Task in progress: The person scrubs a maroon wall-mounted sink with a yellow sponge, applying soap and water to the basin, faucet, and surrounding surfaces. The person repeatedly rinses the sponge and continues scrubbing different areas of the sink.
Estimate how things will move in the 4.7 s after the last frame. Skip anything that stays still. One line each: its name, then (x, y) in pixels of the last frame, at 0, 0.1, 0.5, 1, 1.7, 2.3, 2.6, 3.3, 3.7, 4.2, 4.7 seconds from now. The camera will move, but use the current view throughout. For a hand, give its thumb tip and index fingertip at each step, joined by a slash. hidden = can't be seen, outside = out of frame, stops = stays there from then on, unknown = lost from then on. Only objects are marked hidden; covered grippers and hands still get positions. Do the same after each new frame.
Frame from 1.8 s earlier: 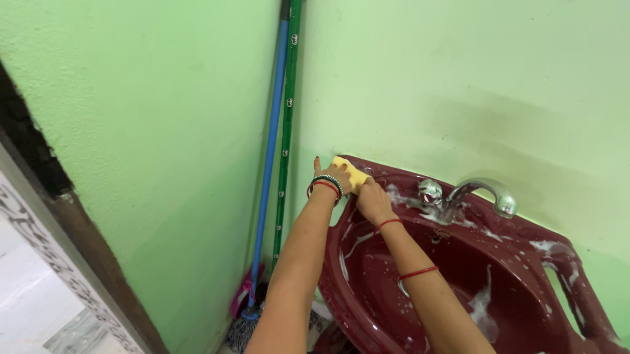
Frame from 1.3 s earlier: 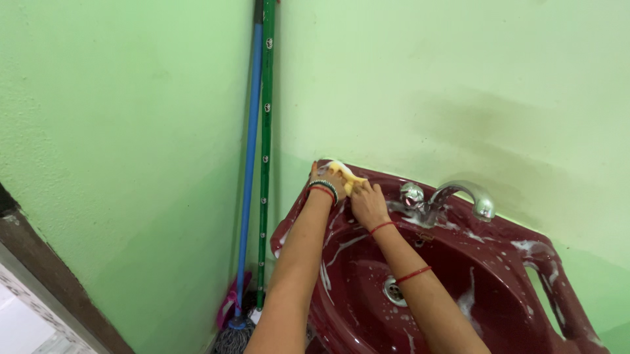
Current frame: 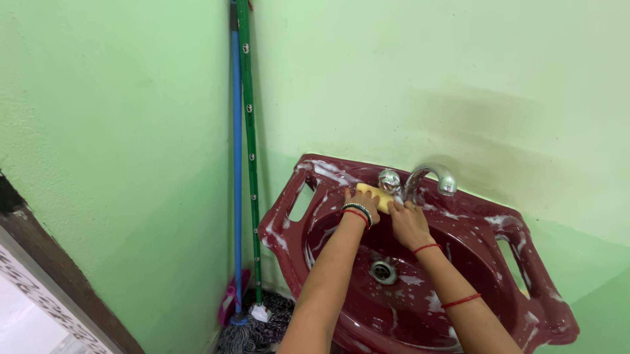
yellow sponge: (376, 196) (377, 197) (377, 198) (359, 195) (328, 201) (317, 225) (303, 254) (372, 330) (438, 341) (499, 317) (506, 274)
left hand: (373, 214)/(376, 199) (375, 218)/(377, 199) (377, 208)/(373, 203) (366, 210)/(360, 200) (335, 216)/(326, 216) (319, 240)/(314, 233) (317, 265)/(317, 256) (350, 312)/(351, 313) (420, 338)/(426, 341) (495, 336)/(486, 313) (492, 277)/(483, 272)
right hand: (398, 221)/(393, 204) (399, 220)/(394, 205) (396, 215)/(397, 213) (381, 227)/(373, 200) (348, 235)/(340, 212) (335, 263)/(317, 242) (325, 276)/(315, 262) (396, 335)/(384, 332) (467, 340)/(453, 338) (518, 324)/(508, 316) (528, 286)/(517, 278)

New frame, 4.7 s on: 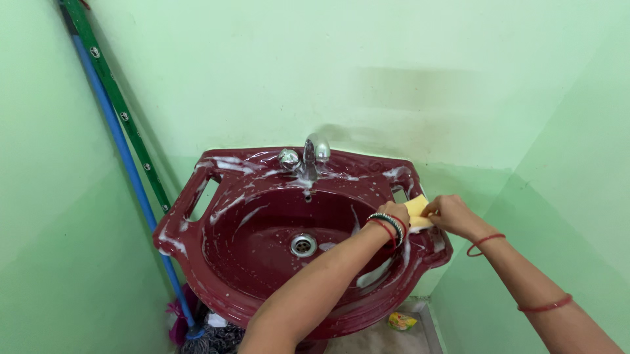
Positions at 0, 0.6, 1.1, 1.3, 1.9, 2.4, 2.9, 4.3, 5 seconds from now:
yellow sponge: (416, 212) (397, 185) (389, 178) (386, 177) (363, 181) (358, 185) (373, 195) (362, 291) (289, 315)
left hand: (407, 219)/(401, 217) (389, 190)/(386, 193) (379, 183)/(378, 186) (374, 181)/(374, 184) (350, 178)/(350, 182) (347, 186)/(345, 188) (363, 197)/(362, 200) (364, 292)/(357, 282) (285, 312)/(299, 277)
right hand: (433, 217)/(425, 213) (418, 192)/(408, 187) (403, 188)/(398, 184) (404, 187)/(395, 188) (375, 190)/(369, 189) (381, 198)/(367, 193) (401, 208)/(385, 205) (386, 305)/(374, 294) (303, 333)/(293, 314)

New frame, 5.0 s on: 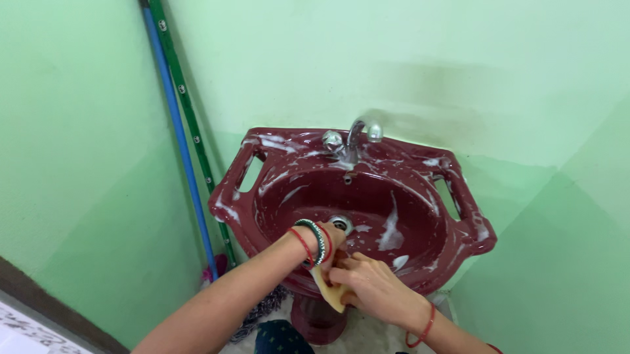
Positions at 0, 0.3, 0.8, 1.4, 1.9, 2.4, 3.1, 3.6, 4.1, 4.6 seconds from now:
yellow sponge: (330, 286) (291, 276) (254, 246) (333, 285) (418, 277) (444, 235) (438, 189) (423, 175) (407, 168) (379, 166)
left hand: (324, 284)/(336, 254) (290, 270)/(312, 229) (253, 241)/(273, 218) (325, 286)/(332, 260) (417, 281)/(405, 261) (441, 245)/(448, 231) (434, 207)/(441, 192) (422, 185)/(427, 176) (404, 181)/(409, 171) (378, 172)/(379, 173)
right hand: (346, 303)/(338, 284) (301, 289)/(291, 268) (256, 256)/(254, 235) (342, 304)/(336, 281) (428, 292)/(417, 274) (457, 248)/(456, 234) (450, 204)/(448, 193) (433, 185)/(430, 177) (419, 178)/(412, 172) (386, 178)/(382, 169)

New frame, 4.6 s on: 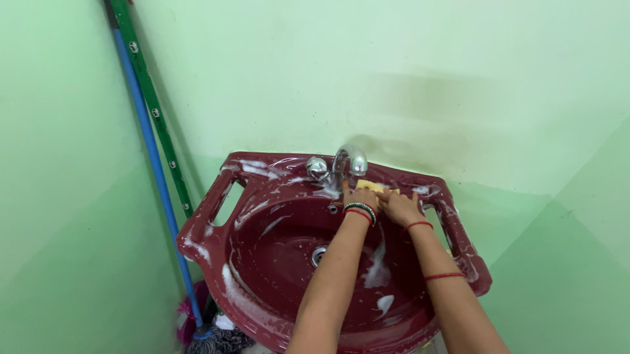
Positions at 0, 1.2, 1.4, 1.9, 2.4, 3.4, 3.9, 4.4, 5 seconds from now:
yellow sponge: (372, 189) (297, 182) (289, 180) (271, 164) (255, 158) (239, 183) (230, 199) (217, 218) (219, 247)
left hand: (371, 195)/(372, 196) (301, 192)/(301, 184) (291, 192)/(293, 184) (278, 177)/(275, 167) (261, 171)/(258, 160) (254, 183)/(251, 180) (238, 211)/(239, 205) (215, 240)/(224, 226) (204, 286)/(224, 250)
right hand: (379, 201)/(376, 191) (306, 196)/(304, 183) (301, 192)/(298, 182) (284, 183)/(279, 167) (261, 178)/(261, 162) (247, 194)/(247, 191) (233, 219)/(234, 208) (229, 239)/(225, 221) (243, 256)/(226, 242)

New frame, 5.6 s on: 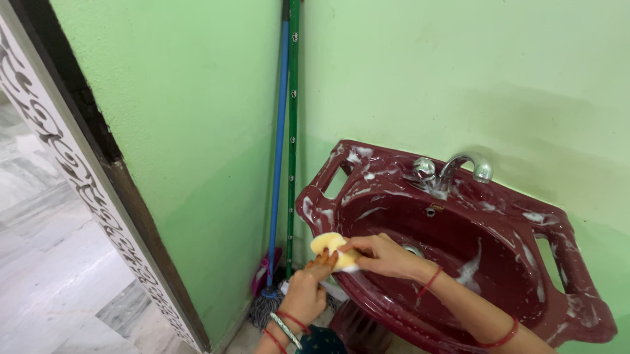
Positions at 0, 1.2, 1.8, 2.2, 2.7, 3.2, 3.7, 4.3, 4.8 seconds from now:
yellow sponge: (335, 251) (455, 339) (517, 335) (518, 339) (446, 339) (351, 284) (322, 224) (330, 253) (393, 316)
left hand: (316, 287)/(337, 253) outside/(464, 353) outside outside outside (359, 310)/(348, 294) (321, 239)/(315, 228) (319, 265)/(325, 248) (389, 336)/(383, 319)
right hand: (361, 261)/(341, 249) (496, 346)/(461, 335) (530, 328)/(526, 334) (541, 341)/(534, 344) (474, 353)/(457, 341) (371, 290)/(358, 279) (333, 227)/(326, 220) (344, 251)/(330, 243) (410, 319)/(395, 319)

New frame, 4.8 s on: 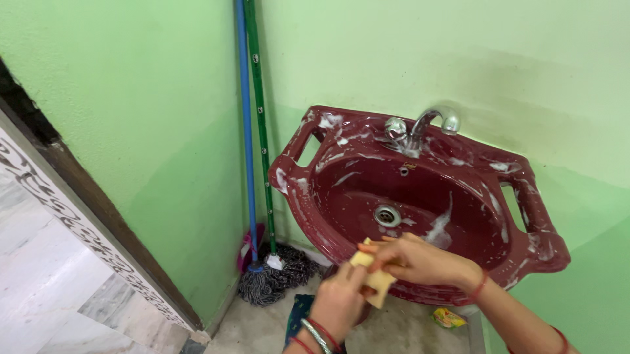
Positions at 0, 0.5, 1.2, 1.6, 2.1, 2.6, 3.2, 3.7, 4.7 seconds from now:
yellow sponge: (372, 272) (464, 289) (510, 242) (491, 246) (418, 274) (330, 224) (364, 242) (346, 233) (318, 148)
left hand: (370, 291)/(364, 277) (468, 334)/(465, 302) (525, 292)/(518, 267) (520, 297)/(499, 277) (406, 274)/(398, 254) (321, 210)/(326, 204) (340, 240)/(350, 224) (333, 225)/(338, 221) (305, 154)/(307, 150)
right hand: (389, 273)/(374, 275) (480, 293)/(474, 292) (521, 252)/(517, 246) (502, 257)/(489, 248) (421, 281)/(410, 266) (322, 217)/(334, 217) (357, 242)/(355, 232) (355, 235)/(344, 230) (327, 158)/(317, 147)

